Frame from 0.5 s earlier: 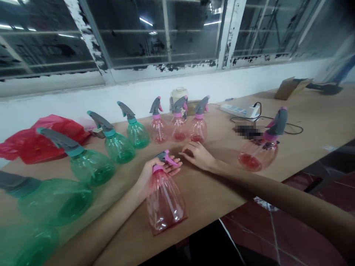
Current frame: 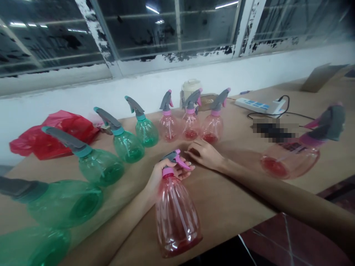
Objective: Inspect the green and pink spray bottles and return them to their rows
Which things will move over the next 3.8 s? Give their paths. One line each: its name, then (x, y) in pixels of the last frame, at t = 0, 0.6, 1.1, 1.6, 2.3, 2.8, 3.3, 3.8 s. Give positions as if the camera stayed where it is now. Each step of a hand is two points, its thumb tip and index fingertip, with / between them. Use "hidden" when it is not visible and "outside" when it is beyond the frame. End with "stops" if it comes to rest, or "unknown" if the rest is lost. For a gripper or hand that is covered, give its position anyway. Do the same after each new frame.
pink spray bottle: (176, 207) (175, 212) (173, 217) (177, 211) (178, 218) (178, 214) (179, 218) (178, 214)
left hand: (176, 164)/(183, 161) (170, 151)/(184, 159) (172, 152)/(184, 163) (169, 151)/(185, 158) (174, 156)/(180, 168) (171, 152)/(187, 159) (174, 155)/(178, 168) (171, 152)/(187, 159)
right hand: (188, 153)/(190, 154) (188, 161)/(182, 154) (188, 164)/(182, 154) (190, 165)/(182, 153) (188, 167)/(182, 153) (192, 165)/(182, 157) (189, 165)/(183, 156) (194, 164)/(183, 155)

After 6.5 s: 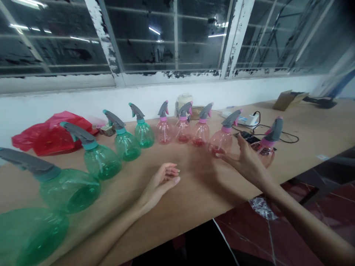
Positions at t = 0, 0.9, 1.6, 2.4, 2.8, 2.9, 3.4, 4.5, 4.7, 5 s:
pink spray bottle: (263, 154) (255, 161) (167, 188) (157, 195) (156, 200) (155, 201) (147, 208) (149, 209) stops
left hand: (179, 177)/(177, 168) (179, 179)/(176, 169) (157, 161)/(159, 154) (144, 152)/(153, 156) (152, 157)/(162, 159) (152, 158)/(163, 160) (152, 155)/(158, 163) (154, 157)/(159, 168) (151, 155)/(166, 166) (151, 156)/(166, 165)
right hand: (218, 152)/(235, 132) (242, 169)/(255, 156) (154, 216)/(171, 178) (149, 184)/(153, 173) (172, 158)/(170, 154) (172, 160)/(169, 156) (172, 164)/(170, 156) stops

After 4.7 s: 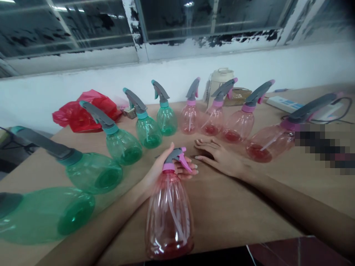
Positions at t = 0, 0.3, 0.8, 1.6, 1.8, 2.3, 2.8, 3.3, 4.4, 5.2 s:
pink spray bottle: (169, 209) (170, 208) (171, 214) (168, 207) (166, 212) (171, 207) (169, 212) (173, 204) (205, 188) (313, 167)
left hand: (173, 145)/(191, 162) (173, 146)/(190, 159) (177, 149)/(181, 164) (172, 146)/(188, 158) (175, 149)/(184, 162) (170, 146)/(186, 155) (173, 148)/(182, 158) (168, 144)/(182, 153) (205, 190)/(199, 144) (145, 251)/(145, 227)

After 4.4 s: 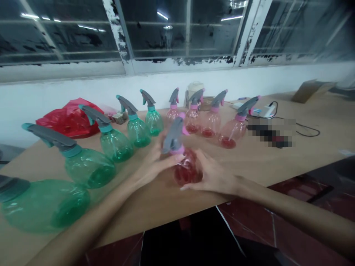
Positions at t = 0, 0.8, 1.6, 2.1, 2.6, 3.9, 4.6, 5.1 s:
pink spray bottle: (186, 163) (258, 146) stops
green spray bottle: (43, 204) (43, 204) (44, 207) (98, 208) (182, 174) (199, 172) (194, 170) (196, 170)
left hand: (184, 160)/(179, 133) (143, 215)/(142, 194) (73, 208)/(32, 195) (116, 227)/(84, 193) (196, 197)/(176, 164) (160, 157)/(161, 157) (161, 161)/(160, 157) (170, 171)/(166, 157)
right hand: (185, 192)/(185, 153) (250, 163)/(263, 143) unknown

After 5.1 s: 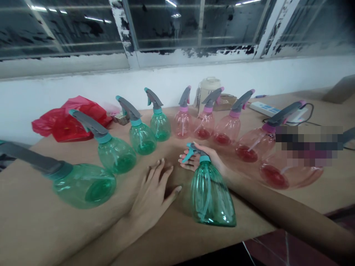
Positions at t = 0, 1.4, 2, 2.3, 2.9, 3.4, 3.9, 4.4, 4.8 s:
green spray bottle: (211, 192) (213, 200) (215, 206) (215, 206) (216, 206) (217, 212) (196, 211) outside (22, 262)
left hand: (178, 188)/(173, 169) (177, 187)/(172, 168) (177, 187)/(171, 167) (175, 185)/(172, 168) (175, 181)/(171, 162) (166, 176)/(170, 167) (195, 247)/(183, 186) outside/(93, 239) outside/(0, 251)
right hand: (194, 144)/(189, 151) (194, 145)/(185, 155) (194, 147)/(193, 158) (193, 145)/(183, 159) (194, 144)/(184, 157) (199, 145)/(191, 159) (188, 166)/(176, 164) unknown

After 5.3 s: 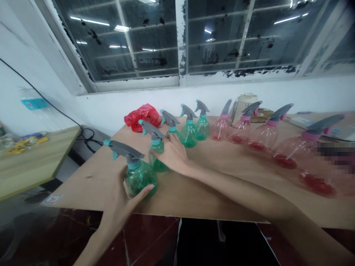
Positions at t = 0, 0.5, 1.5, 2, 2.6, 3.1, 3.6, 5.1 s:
green spray bottle: (159, 154) (200, 171) (248, 178) (257, 187) (268, 189) (263, 188) (260, 185) (266, 189)
left hand: (149, 183)/(131, 165) (143, 214)/(137, 202) (233, 166)/(230, 164) (217, 164)/(212, 156) (219, 164)/(214, 156) stops
right hand: (149, 150)/(159, 141) (194, 165)/(195, 155) (234, 140)/(227, 143) (234, 142)/(228, 147) (244, 138)/(238, 145) (242, 138)/(234, 147) (243, 137)/(236, 145) (240, 140)/(235, 145)

